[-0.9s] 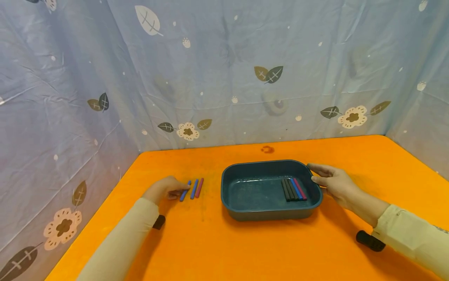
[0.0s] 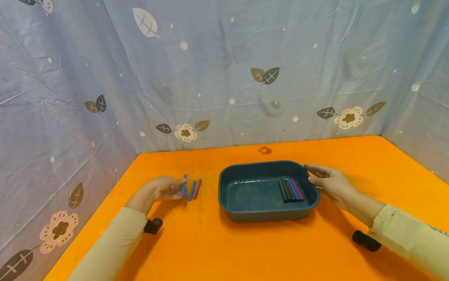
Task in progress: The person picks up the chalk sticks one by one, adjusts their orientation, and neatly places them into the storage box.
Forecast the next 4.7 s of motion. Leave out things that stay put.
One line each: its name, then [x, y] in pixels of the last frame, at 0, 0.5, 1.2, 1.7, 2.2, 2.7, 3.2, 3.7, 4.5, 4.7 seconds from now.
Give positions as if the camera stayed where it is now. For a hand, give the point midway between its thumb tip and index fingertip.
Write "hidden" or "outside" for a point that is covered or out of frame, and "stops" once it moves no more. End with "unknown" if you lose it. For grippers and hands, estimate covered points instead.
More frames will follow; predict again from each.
blue chalk stick: [184, 186] [194, 182] [219, 176] [235, 168] [249, 166] [262, 165] [270, 174] [273, 183] [279, 190] [279, 190]
left hand: [187, 184] [197, 181] [223, 175] [239, 167] [253, 165] [266, 164] [274, 173] [276, 182] [277, 182] [275, 176]

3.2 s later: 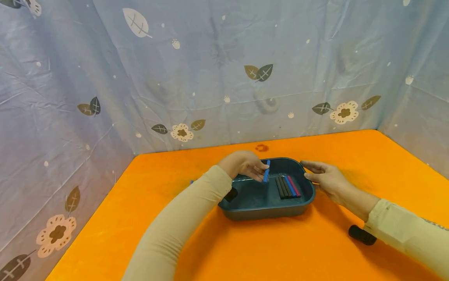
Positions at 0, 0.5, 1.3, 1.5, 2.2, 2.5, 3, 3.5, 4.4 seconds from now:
blue chalk stick: [267, 171] [270, 181] [276, 187] stops
left hand: [270, 170] [273, 179] [274, 179] [271, 173] [249, 164] [239, 165] [225, 168] [214, 172] [188, 182]

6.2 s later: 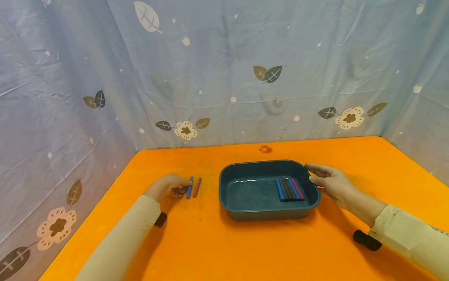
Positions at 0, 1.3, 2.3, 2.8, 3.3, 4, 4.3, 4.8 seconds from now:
blue chalk stick: [190, 187] [215, 174] [236, 167] [246, 162] [258, 163] [271, 172] [273, 177] [273, 187]
left hand: [192, 187] [216, 174] [236, 165] [247, 159] [260, 161] [275, 172] [276, 177] [277, 187]

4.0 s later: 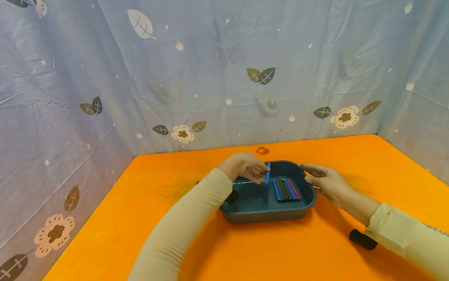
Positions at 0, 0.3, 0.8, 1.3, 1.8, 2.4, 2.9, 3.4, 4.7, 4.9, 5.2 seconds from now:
blue chalk stick: [267, 173] [269, 178] [270, 188] [273, 191] stops
pink chalk stick: [197, 183] [197, 183] [197, 183] [197, 183] [197, 183] [197, 183] [197, 183] [197, 183] [197, 183] [197, 183] [191, 191]
left hand: [271, 173] [273, 178] [273, 188] [272, 181] [262, 171] [240, 165] [228, 172] [216, 173] [195, 185] [194, 188] [196, 193]

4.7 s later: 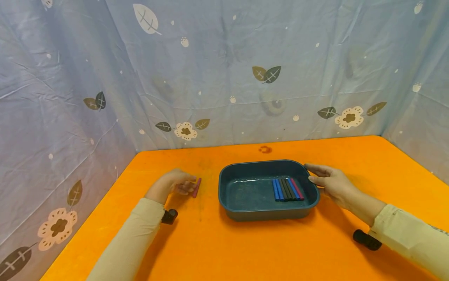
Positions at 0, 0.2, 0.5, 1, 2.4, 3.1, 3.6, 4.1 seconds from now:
pink chalk stick: [197, 187] [197, 187] [197, 188] [197, 188] [201, 178] [214, 175] [228, 169] [242, 167]
left hand: [197, 182] [196, 185] [199, 190] [198, 190] [203, 180] [217, 177] [229, 171] [245, 169]

